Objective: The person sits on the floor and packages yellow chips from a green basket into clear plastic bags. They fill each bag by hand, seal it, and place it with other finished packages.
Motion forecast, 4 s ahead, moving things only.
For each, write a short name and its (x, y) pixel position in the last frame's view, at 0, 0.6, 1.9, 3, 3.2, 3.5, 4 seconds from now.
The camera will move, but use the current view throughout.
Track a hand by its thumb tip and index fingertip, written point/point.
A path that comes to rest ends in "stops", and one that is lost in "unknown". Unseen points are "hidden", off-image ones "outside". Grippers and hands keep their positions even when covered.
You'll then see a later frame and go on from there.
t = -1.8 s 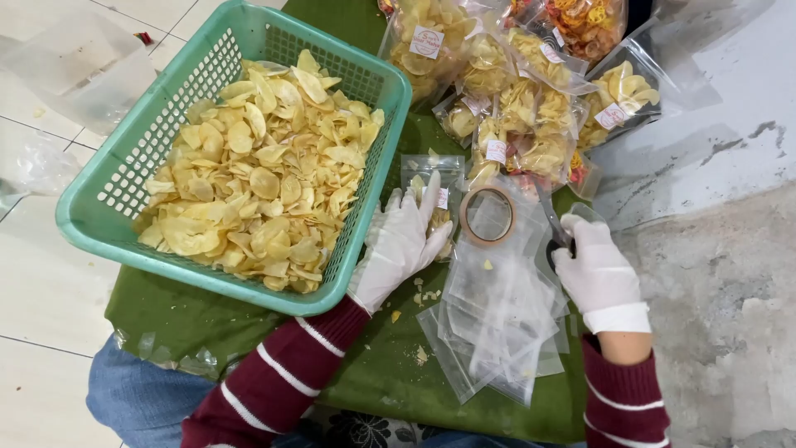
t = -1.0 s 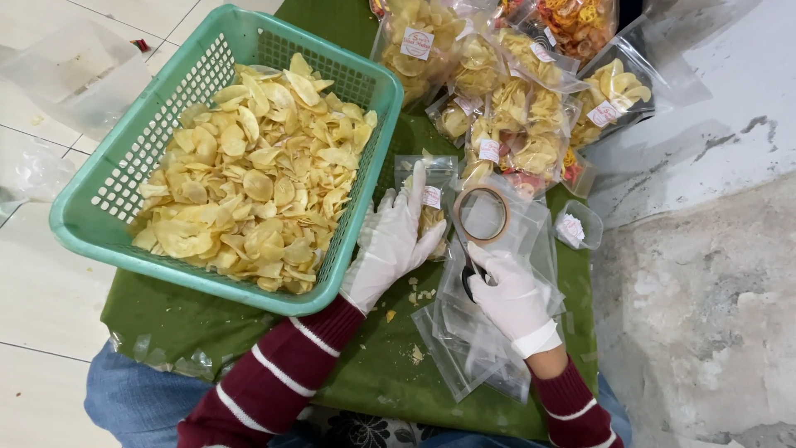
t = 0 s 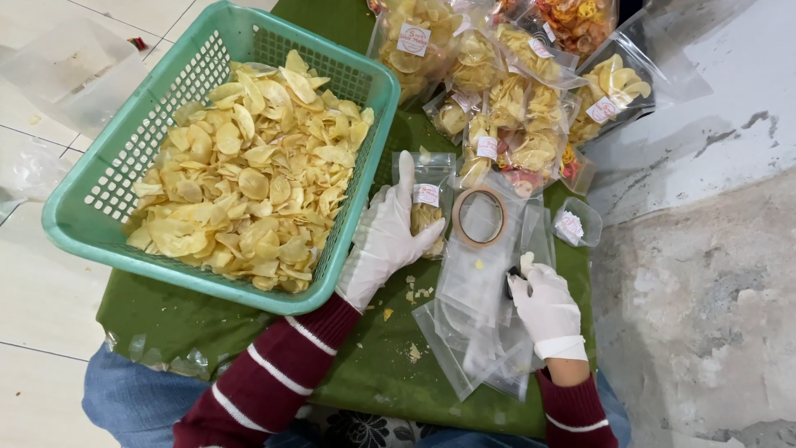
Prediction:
small labeled bag of yellow chips: (423, 205) (426, 206) (431, 200) (423, 204) (423, 204) (422, 204) (415, 188)
left hand: (440, 226)/(402, 158) (439, 203)/(384, 136) (410, 199)/(386, 148) (416, 187)/(417, 201) (417, 185)/(417, 200) (417, 184)/(417, 201) (394, 175)/(407, 184)
right hand: (512, 280)/(522, 273) (468, 206)/(470, 189) (456, 170)/(468, 151) (430, 202)/(436, 200) (431, 201)/(435, 201) (432, 199)/(436, 198) (418, 246)/(419, 221)

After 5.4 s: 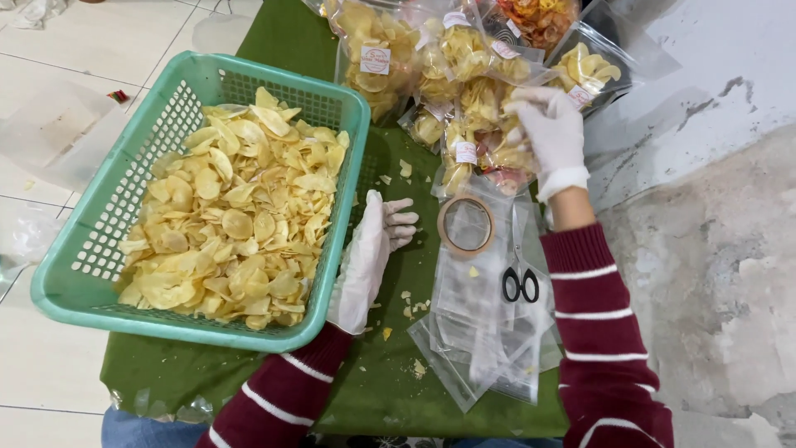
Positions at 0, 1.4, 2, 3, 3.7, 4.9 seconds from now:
roll of tape: (466, 225) (466, 225) (472, 225) (519, 289) stops
empty clear plastic bag: hidden hidden (518, 249) (513, 245) (515, 248) (551, 210)
left hand: (372, 192)/(409, 202) (393, 202)/(413, 210) (397, 204)/(417, 212) (414, 216)/(428, 221) (417, 221)/(429, 223) (446, 265)/(427, 262)
right hand: (515, 103)/(517, 95) (441, 310)/(424, 283) (479, 229)/(487, 222) (506, 216)/(512, 202) (500, 214)/(507, 210) (593, 182)/(587, 187)

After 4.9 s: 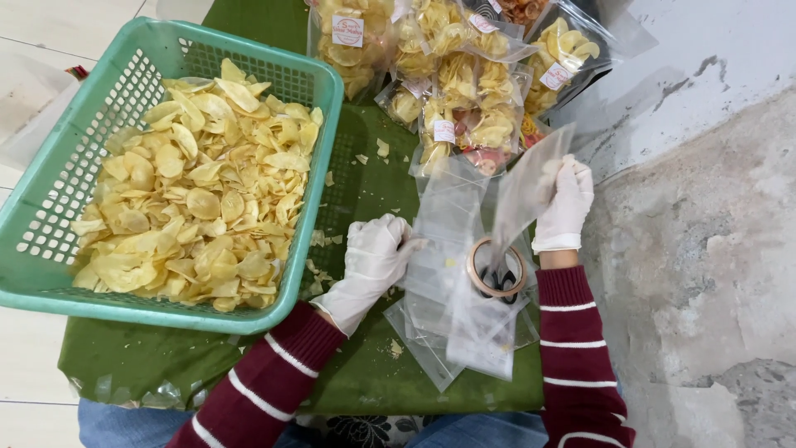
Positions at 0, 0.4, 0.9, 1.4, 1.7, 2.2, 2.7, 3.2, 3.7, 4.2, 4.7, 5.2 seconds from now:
empty clear plastic bag: (527, 189) (452, 198) (446, 201) stops
empty clear plastic bag: (443, 243) (380, 146) (405, 159) (431, 196) (454, 153) (378, 181) (376, 182) (377, 181) (388, 138) (404, 154) (408, 153) (399, 158)
left hand: (422, 245)/(404, 242) (366, 186)/(367, 186) (365, 193)/(376, 198) (382, 197)/(387, 207) (398, 197)/(380, 163) (419, 226)/(402, 172) (421, 231)/(409, 184) (422, 227)/(406, 177) (396, 207)/(388, 171) (403, 196)/(399, 177) (398, 211)/(401, 197) (378, 208)/(373, 202)
right hand: (570, 161)/(564, 166) (518, 165)/(516, 167) (518, 165)/(531, 152) (445, 161)/(460, 151) (518, 134)/(511, 136) (411, 187)/(415, 182) (419, 194)/(420, 185) (417, 199)/(418, 190) (408, 193)/(409, 188) (405, 212)/(405, 204) (405, 206)/(404, 201) (397, 201)/(394, 200)

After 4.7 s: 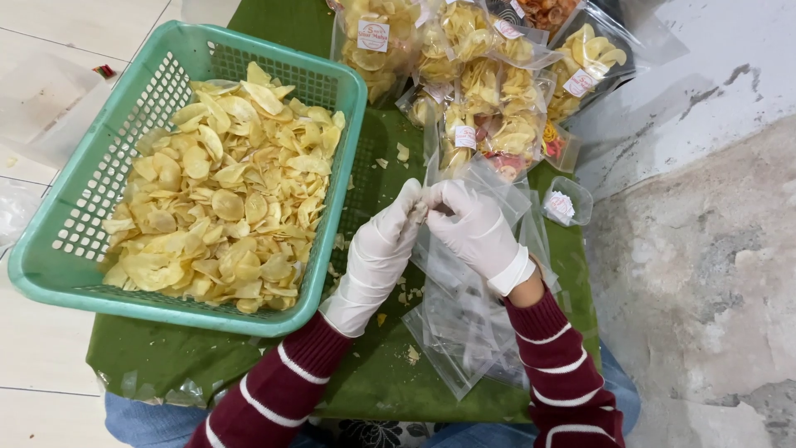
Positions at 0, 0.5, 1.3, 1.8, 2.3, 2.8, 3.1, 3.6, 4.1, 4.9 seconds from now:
empty clear plastic bag: (433, 159) (424, 164) (412, 146) (430, 160) (433, 169) (438, 169) (410, 154) (415, 163) (398, 151) (438, 122)
left hand: (419, 216)/(423, 202) (400, 213)/(395, 207) (409, 217)/(403, 204) (415, 217)/(403, 204) (406, 220)/(399, 214) (411, 216)/(398, 228) (407, 212)/(397, 218) (389, 199)/(377, 224) (393, 214)/(395, 213) (441, 214)/(433, 224)
right hand: (427, 212)/(427, 207) (421, 206)/(417, 206) (421, 207)/(417, 204) (419, 211)/(415, 205) (421, 206)/(424, 215) (423, 208)/(428, 221) (428, 202)/(431, 207) (442, 190)/(433, 176) (398, 185)/(417, 146) (465, 173)/(461, 152)

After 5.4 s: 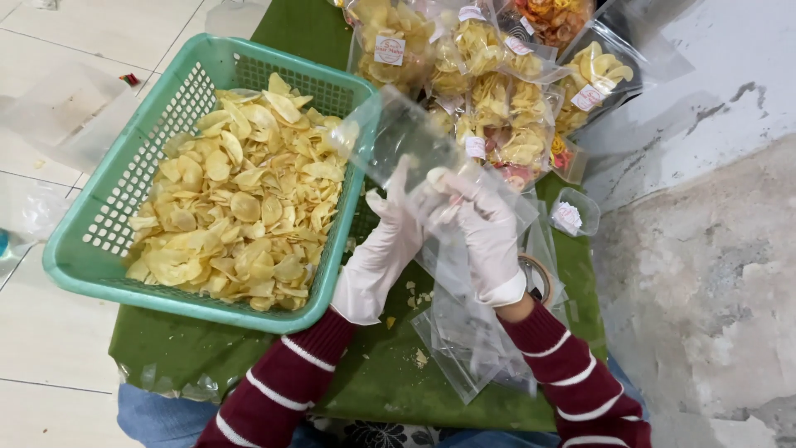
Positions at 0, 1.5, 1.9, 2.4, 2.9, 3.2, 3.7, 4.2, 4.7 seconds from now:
empty clear plastic bag: (400, 152) (401, 182) (395, 180) (417, 182) (402, 192) (396, 186) (404, 171) (401, 177) (399, 176)
left hand: (369, 182)/(406, 155) (421, 185)/(434, 166) (370, 175)/(418, 164) (447, 209)/(444, 184) (405, 181)/(392, 151) (409, 177)/(375, 138) (380, 212)/(430, 168) (451, 243)/(429, 170) (451, 231)/(436, 169)
right hand: (440, 198)/(443, 172) (420, 262)/(419, 218) (416, 261)/(416, 233) (420, 254)/(415, 210) (404, 262)/(427, 200) (459, 233)/(435, 201) (413, 238)/(440, 194) (420, 237)/(427, 207) (423, 236)/(415, 214)

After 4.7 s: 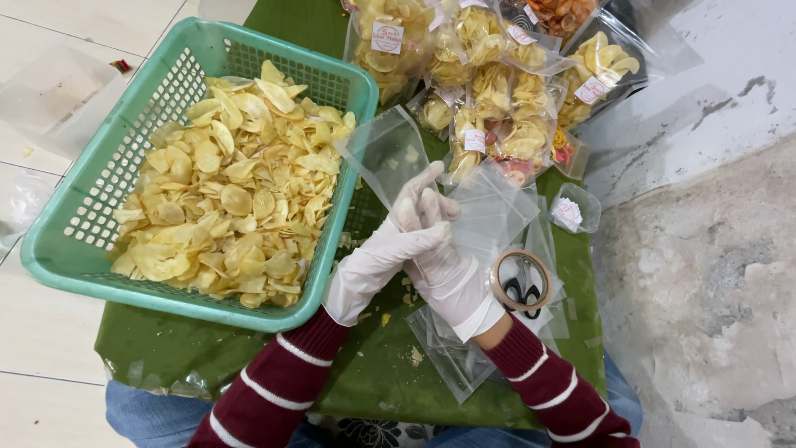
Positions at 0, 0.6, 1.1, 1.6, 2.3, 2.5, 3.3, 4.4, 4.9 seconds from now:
empty clear plastic bag: (396, 171) (397, 184) (428, 237) (469, 222) (473, 208) (466, 205) (450, 210) (459, 192) (444, 211)
left hand: (449, 228)/(434, 163) (417, 187)/(431, 163) (351, 171)/(384, 169) (401, 185)/(433, 174) (464, 257)/(420, 147) (457, 247)/(413, 150) (460, 254)/(418, 146) (467, 277)/(413, 186) (271, 242)/(256, 159)
right hand: (420, 233)/(412, 210) (460, 261)/(447, 265) (408, 246)/(400, 221) (436, 255)/(464, 159) (475, 225)/(481, 124) (505, 219)/(496, 125) (434, 247)/(455, 139) (468, 190)/(494, 133) (414, 221)/(437, 153)

